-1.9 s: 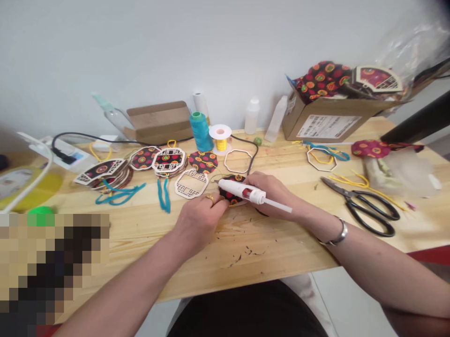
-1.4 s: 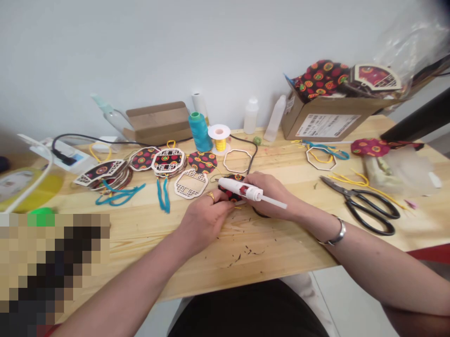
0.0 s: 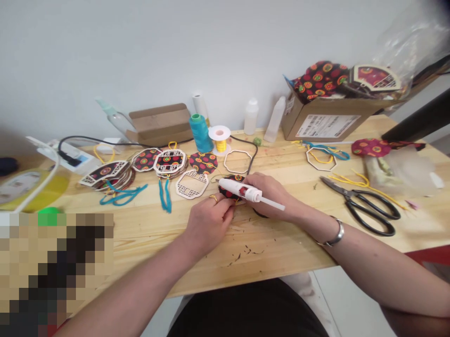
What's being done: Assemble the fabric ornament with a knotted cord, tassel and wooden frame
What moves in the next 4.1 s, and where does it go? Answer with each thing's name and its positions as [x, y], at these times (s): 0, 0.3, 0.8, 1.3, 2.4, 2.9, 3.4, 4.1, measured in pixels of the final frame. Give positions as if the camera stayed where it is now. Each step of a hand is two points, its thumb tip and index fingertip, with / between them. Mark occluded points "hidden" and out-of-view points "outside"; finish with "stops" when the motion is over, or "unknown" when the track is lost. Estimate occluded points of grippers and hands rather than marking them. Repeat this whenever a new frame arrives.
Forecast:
white hot glue gun: [242, 190] [242, 191] [243, 190] [272, 169] [278, 215] stops
right hand: [241, 195]/[244, 193] [241, 194]/[246, 196] [243, 194]/[247, 197] [259, 182]/[267, 184] [268, 223]/[279, 215] [265, 223]/[277, 214] [264, 223]/[276, 214] [265, 221]/[280, 215]

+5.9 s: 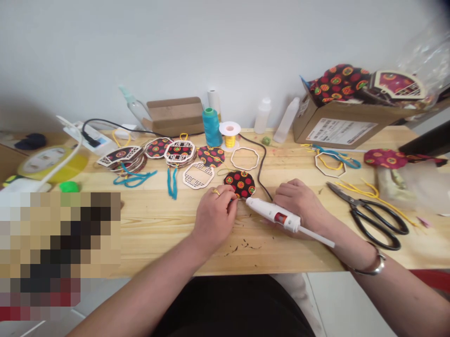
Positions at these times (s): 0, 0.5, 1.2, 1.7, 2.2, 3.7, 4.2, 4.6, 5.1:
white hot glue gun: [276, 214] [275, 215] [274, 217] [274, 217] [273, 216] [300, 177] [297, 176] [301, 177] [301, 177]
left hand: [234, 199]/[239, 200] [234, 199]/[238, 200] [235, 198]/[239, 190] [234, 198]/[241, 195] [236, 199]/[241, 195] [237, 201]/[243, 200] stops
right hand: [265, 216]/[281, 213] [266, 215]/[280, 213] [267, 211]/[279, 213] [267, 213]/[279, 214] [266, 214]/[278, 212] [291, 177]/[305, 183] [310, 183]/[303, 167] [261, 198]/[247, 204] [260, 200]/[257, 212]

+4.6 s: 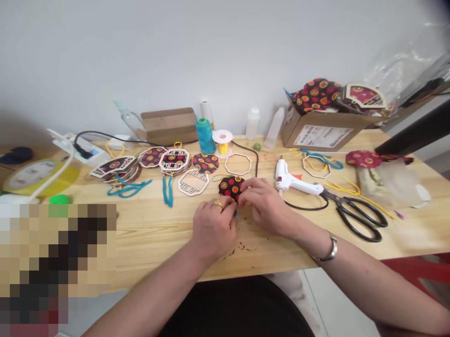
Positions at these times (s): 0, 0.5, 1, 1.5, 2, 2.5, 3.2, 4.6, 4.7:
teal tassel: [236, 213] [233, 213] [232, 213] [232, 213] [231, 213] [231, 215] [231, 213] [220, 225] [220, 224]
left hand: [231, 211]/[237, 204] [230, 210]/[239, 204] [222, 208]/[235, 199] [226, 207]/[235, 204] [225, 207]/[235, 205] [217, 207]/[230, 198] [222, 208]/[233, 207] [208, 186]/[218, 181] [207, 187]/[216, 181]
right hand: [255, 201]/[241, 208] [254, 203]/[251, 214] [250, 205]/[250, 216] [249, 203]/[250, 217] [246, 206]/[248, 217] [246, 204]/[246, 214] [239, 211]/[240, 217] [277, 174]/[261, 164] [267, 178]/[251, 170]

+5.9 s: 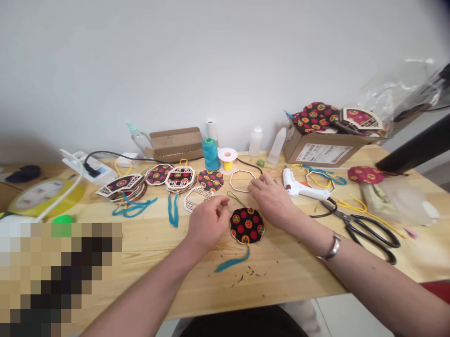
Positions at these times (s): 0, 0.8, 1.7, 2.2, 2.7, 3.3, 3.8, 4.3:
thin octagonal wooden frame: [242, 181] [236, 201] [221, 184] [219, 183] [235, 198] [242, 207] [247, 217] [248, 222]
left hand: [223, 209]/[230, 202] [229, 194]/[228, 191] [214, 187]/[214, 189] [212, 187]/[212, 188] [228, 196]/[229, 197] [234, 202]/[233, 199] [236, 206]/[238, 203] [238, 208]/[242, 205]
right hand: [256, 193]/[252, 194] [252, 196]/[250, 202] [263, 192]/[250, 192] [267, 196]/[247, 188] [257, 183]/[251, 185] [256, 202]/[252, 194] [259, 208]/[252, 201] [258, 209]/[253, 208]

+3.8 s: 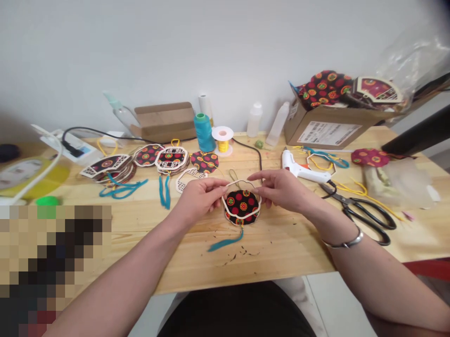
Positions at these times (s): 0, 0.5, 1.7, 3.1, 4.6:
left hand: [229, 189]/[232, 185] [231, 190]/[236, 187] [232, 195]/[232, 194] [243, 229]/[238, 187] [243, 225]/[240, 194]
right hand: [254, 190]/[247, 184] [253, 191]/[247, 191] [256, 198]/[252, 196] [254, 218]/[251, 194] [252, 220]/[247, 199]

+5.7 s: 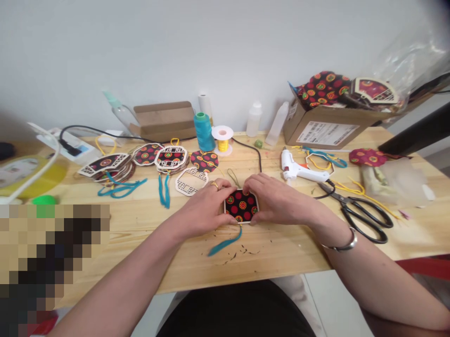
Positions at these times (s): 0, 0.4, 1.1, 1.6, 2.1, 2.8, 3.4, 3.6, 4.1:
white hot glue gun: [297, 169] [297, 169] [290, 168] [299, 155] [302, 160] [288, 183] [277, 190] stops
thin octagonal wooden frame: [240, 206] [241, 206] [240, 206] [241, 206] [240, 206] [231, 176] [223, 166] stops
left hand: [237, 219]/[241, 193] [240, 226]/[241, 192] [242, 225]/[239, 189] [243, 227]/[240, 191] [244, 226]/[240, 191] [233, 187]/[227, 172] [223, 173]/[221, 167] stops
right hand: [252, 219]/[247, 197] [252, 219]/[246, 197] [309, 176]/[296, 167] [305, 165]/[301, 155] [301, 161]/[300, 158] [276, 197]/[289, 191] [265, 202]/[282, 198] stops

